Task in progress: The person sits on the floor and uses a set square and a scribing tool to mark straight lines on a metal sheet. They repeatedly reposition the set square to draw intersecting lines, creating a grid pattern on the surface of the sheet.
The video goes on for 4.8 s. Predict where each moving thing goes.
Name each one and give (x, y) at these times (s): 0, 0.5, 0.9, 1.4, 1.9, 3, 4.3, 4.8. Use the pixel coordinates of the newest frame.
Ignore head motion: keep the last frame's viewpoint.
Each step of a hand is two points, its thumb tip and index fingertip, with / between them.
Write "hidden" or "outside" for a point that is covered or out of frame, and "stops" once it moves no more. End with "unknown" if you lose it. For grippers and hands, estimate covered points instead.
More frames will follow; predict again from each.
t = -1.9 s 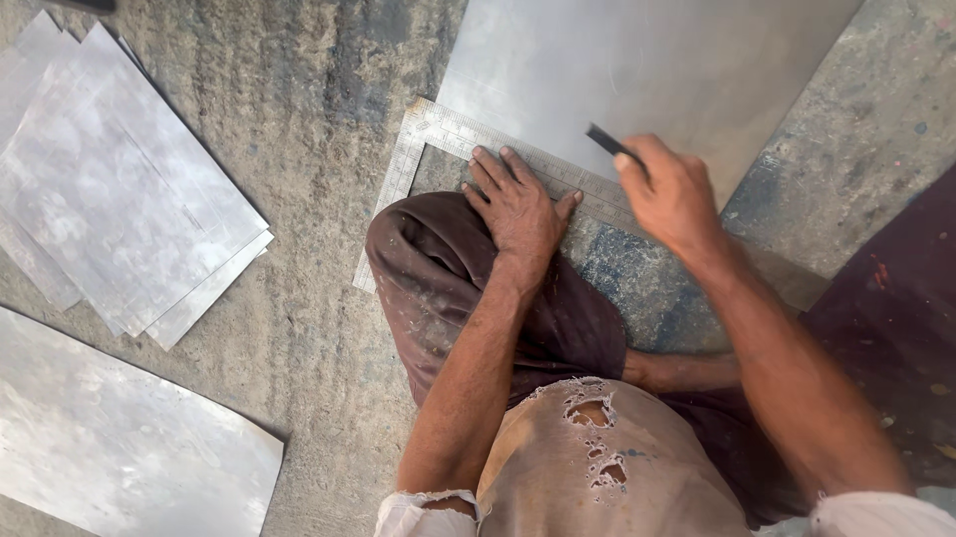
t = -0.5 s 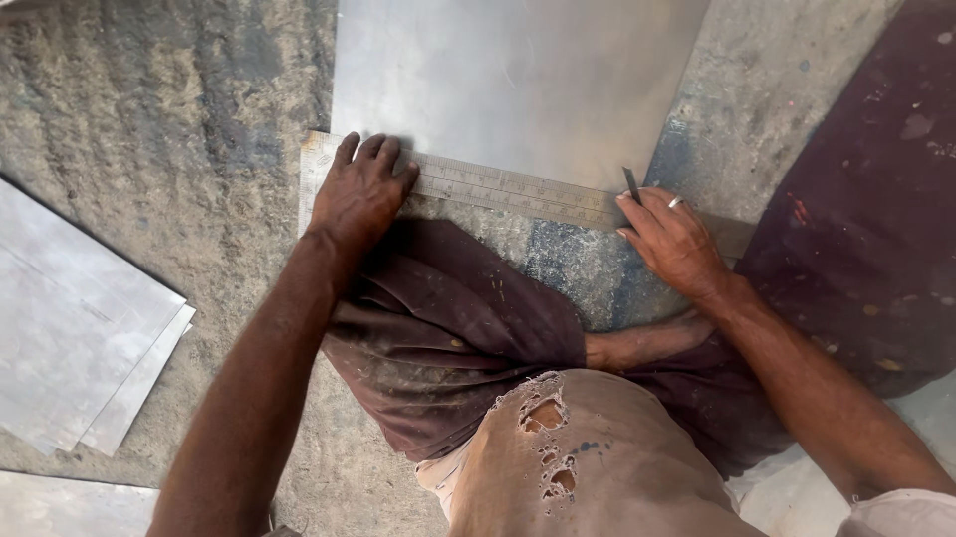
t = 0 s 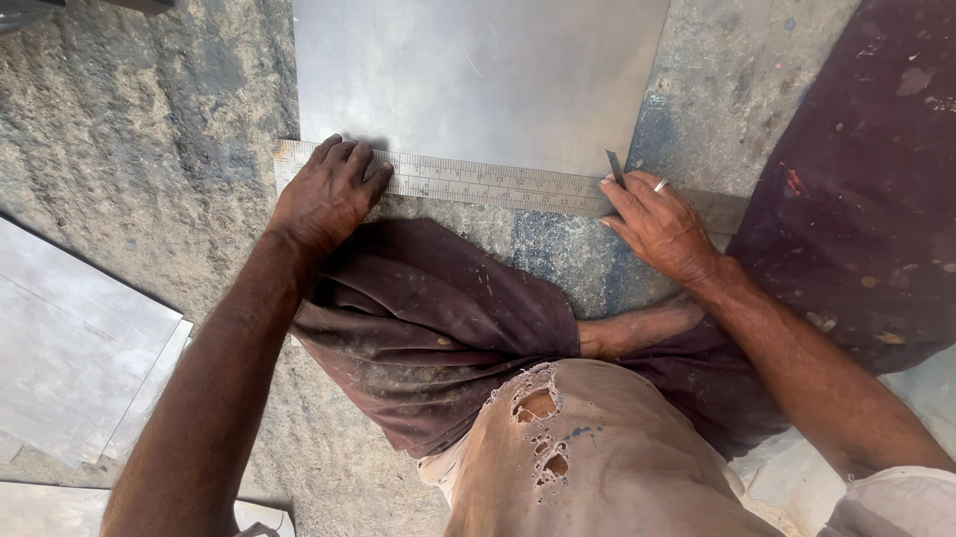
steel L-shaped set square: (463, 180) (461, 180) (462, 180) (470, 176) (468, 175) (464, 173) (482, 187) (497, 230)
dark flat scribing tool: (615, 170) (618, 169) (620, 168) (623, 164) (599, 124) hidden (641, 181) (662, 130)
square metal sheet: (481, 63) (481, 63) (481, 63) (481, 63) (481, 63) (481, 63) (481, 63) (504, 8)
left hand: (352, 194)/(383, 162) (351, 195)/(386, 162) (347, 196)/(388, 162) (399, 204)/(401, 155) (422, 207)/(443, 155) (441, 211)/(444, 154) (429, 204)/(437, 160) (356, 138)/(307, 96)
right hand: (607, 226)/(606, 181) (607, 225)/(607, 182) (608, 225)/(608, 184) (612, 222)/(611, 180) (613, 169)/(607, 133) (357, 134)/(322, 116) (658, 195)/(657, 179) (635, 164)/(641, 135)

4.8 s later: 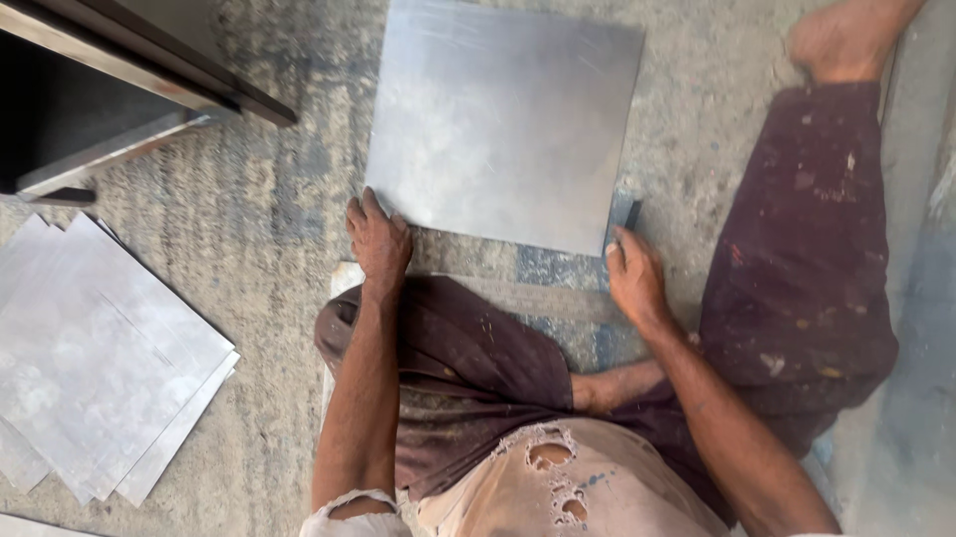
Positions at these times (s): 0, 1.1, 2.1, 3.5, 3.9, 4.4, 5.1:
steel L-shaped set square: (500, 295) (492, 285) (479, 298) (302, 279) (299, 282) (297, 296) (307, 306)
dark flat scribing tool: (632, 218) (617, 267) (612, 280) (608, 272) (539, 232) (542, 238) (549, 205)
square metal sheet: (505, 125) (561, 119) (561, 119) (561, 119) (561, 119) (569, 134) (571, 136)
left hand: (396, 214)/(366, 183) (529, 302)/(520, 291) (509, 300)/(487, 296) (395, 260)/(370, 225) (380, 270)/(367, 228) (366, 289)/(378, 250) (366, 292)/(374, 255)
right hand: (612, 243)/(617, 223) (618, 325)/(617, 278) (618, 351)/(618, 292) (610, 283)/(600, 277) (550, 242)/(551, 226) (557, 247)/(555, 237) (560, 215)/(561, 209)

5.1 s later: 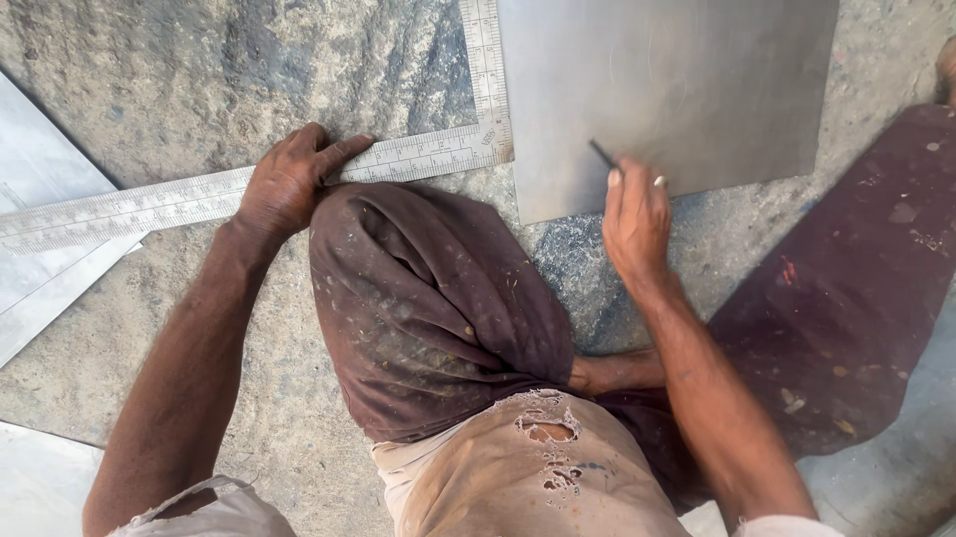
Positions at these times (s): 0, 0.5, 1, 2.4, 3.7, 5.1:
steel L-shaped set square: (261, 186) (256, 155) (265, 113) (273, 104) (268, 103) (288, 94)
dark flat scribing tool: (605, 157) (604, 102) (610, 159) (541, 109) (516, 80) (581, 133)
square metal sheet: (665, 78) (665, 74) (661, 99) (638, 97) stops
left hand: (348, 191)/(370, 147) (342, 161)/(328, 101) (351, 135)/(336, 73) (336, 126)/(331, 71) (338, 127)/(331, 63) (349, 125)/(339, 71)
right hand: (615, 175)/(616, 166) (622, 109)/(622, 106) (622, 171)/(624, 161) (547, 137)/(553, 88) (526, 104)/(524, 58) (587, 152)/(587, 140)

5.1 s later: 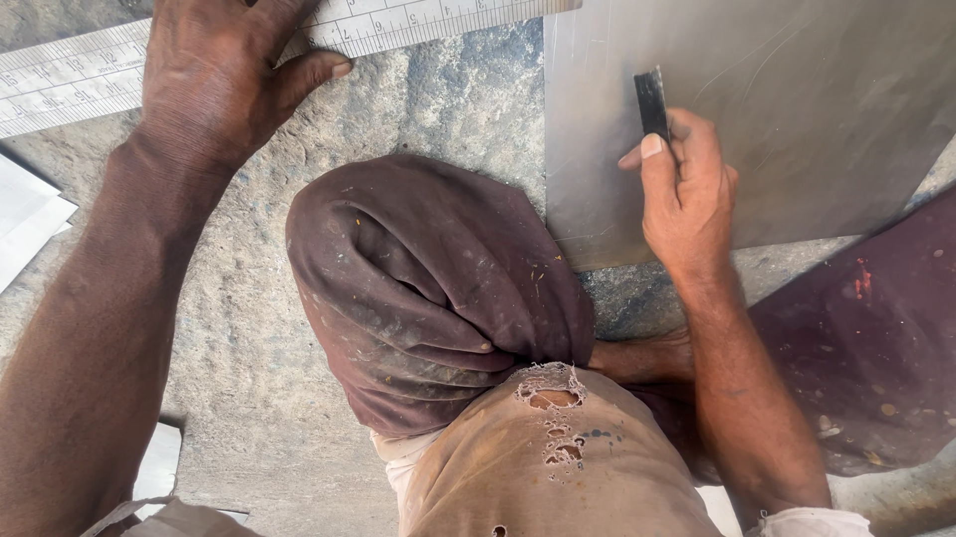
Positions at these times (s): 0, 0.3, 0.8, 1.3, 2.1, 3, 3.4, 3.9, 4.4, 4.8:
steel L-shaped set square: (239, 42) (240, 41) (239, 44) (240, 47) (240, 41) (262, 30) (262, 30) (266, 32) (265, 30) (277, 28)
dark flat scribing tool: (651, 107) (640, 74) (614, 44) (604, 40) (588, 75) (636, 122) (645, 104) (646, 34) (634, 30) outside
left hand: (332, 82)/(311, 2) (329, 83)/(306, 7) (330, 79)/(306, 30) (328, 79)/(303, 32) (329, 73)/outside (358, 66)/outside (356, 69)/(335, 12) (357, 67)/(342, 17) (362, 63)/(342, 20) (369, 64)/outside
right hand: (655, 139)/(657, 117) (638, 109)/(664, 52) (620, 87)/(635, 25) (615, 78)/(625, 14) (607, 117)/(608, 58) (638, 157)/(652, 105) (652, 136)/(665, 83) (660, 74)/(664, 4) (641, 63)/outside (634, 57)/outside

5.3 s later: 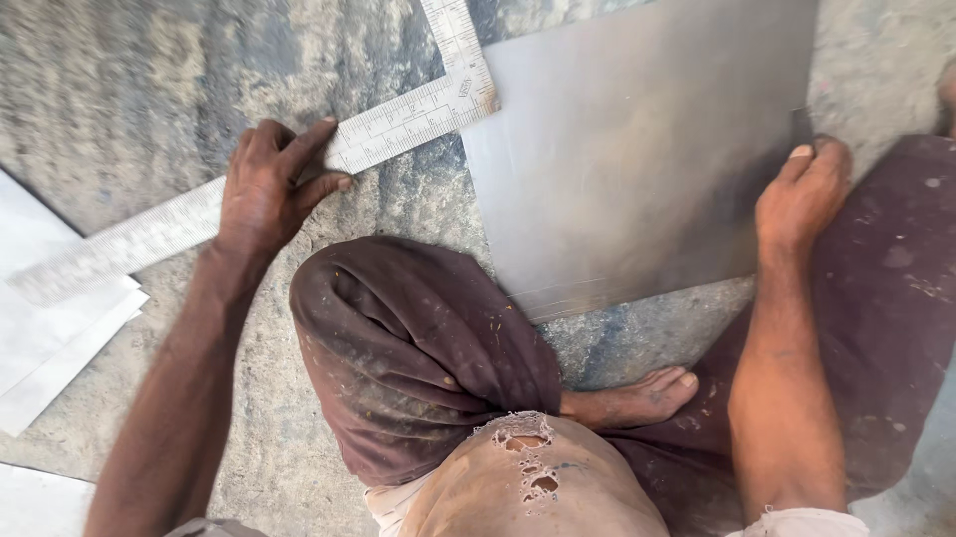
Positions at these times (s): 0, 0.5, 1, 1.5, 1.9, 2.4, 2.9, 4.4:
steel L-shaped set square: (284, 176) (360, 122) (500, 82) (495, 93) (487, 104) (485, 104) (486, 103) (475, 106)
dark flat scribing tool: (802, 128) (750, 139) (688, 176) (694, 174) (696, 175) (698, 174) (697, 173) (705, 95)
square metal sheet: (642, 157) (583, 149) (604, 167) (620, 162) (620, 161) (621, 158) (623, 153) (556, 161)
left hand: (347, 189)/(337, 132) (449, 125)/(434, 52) (554, 75)/(577, 30) (564, 72)/(578, 36) (559, 82)/(573, 49) (553, 81)/(567, 49) (556, 80)/(571, 45) (534, 121)/(548, 63)
right hand: (807, 142)/(817, 133) (757, 161)/(759, 164) (685, 194)/(694, 188) (689, 192)/(695, 189) (692, 192)/(697, 188) (693, 191)/(698, 188) (692, 191)/(697, 187) (703, 129)/(723, 87)

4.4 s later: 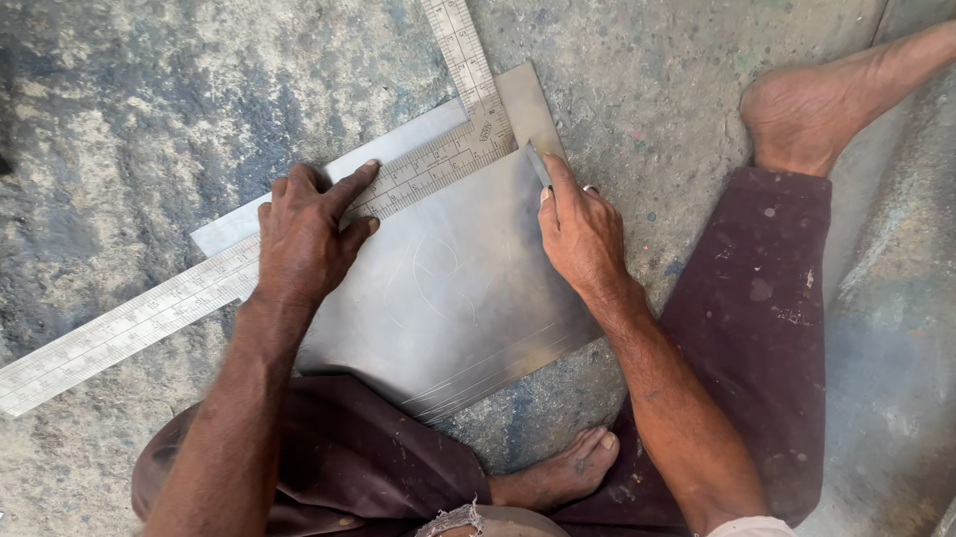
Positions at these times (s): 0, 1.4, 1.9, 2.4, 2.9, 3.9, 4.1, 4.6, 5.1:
steel L-shaped set square: (306, 236) (319, 216) (323, 220) (331, 214) (330, 214) (340, 204) stops
dark flat scribing tool: (538, 167) (580, 224) (571, 161) (568, 152) (565, 149) (591, 184) (603, 179) (587, 149) (575, 139)
left hand: (377, 231)/(372, 175) (388, 215)/(388, 158) (394, 215)/(400, 153) (398, 215)/(401, 151) (396, 215)/(402, 152) (403, 203)/(409, 142) stops
right hand: (547, 198)/(553, 156) (589, 247)/(589, 208) (582, 185)/(581, 146) (580, 179)/(579, 139) (574, 171)/(573, 130) (596, 205)/(598, 162) (614, 205)/(614, 167) (597, 175)/(598, 135) (585, 169)/(588, 124)

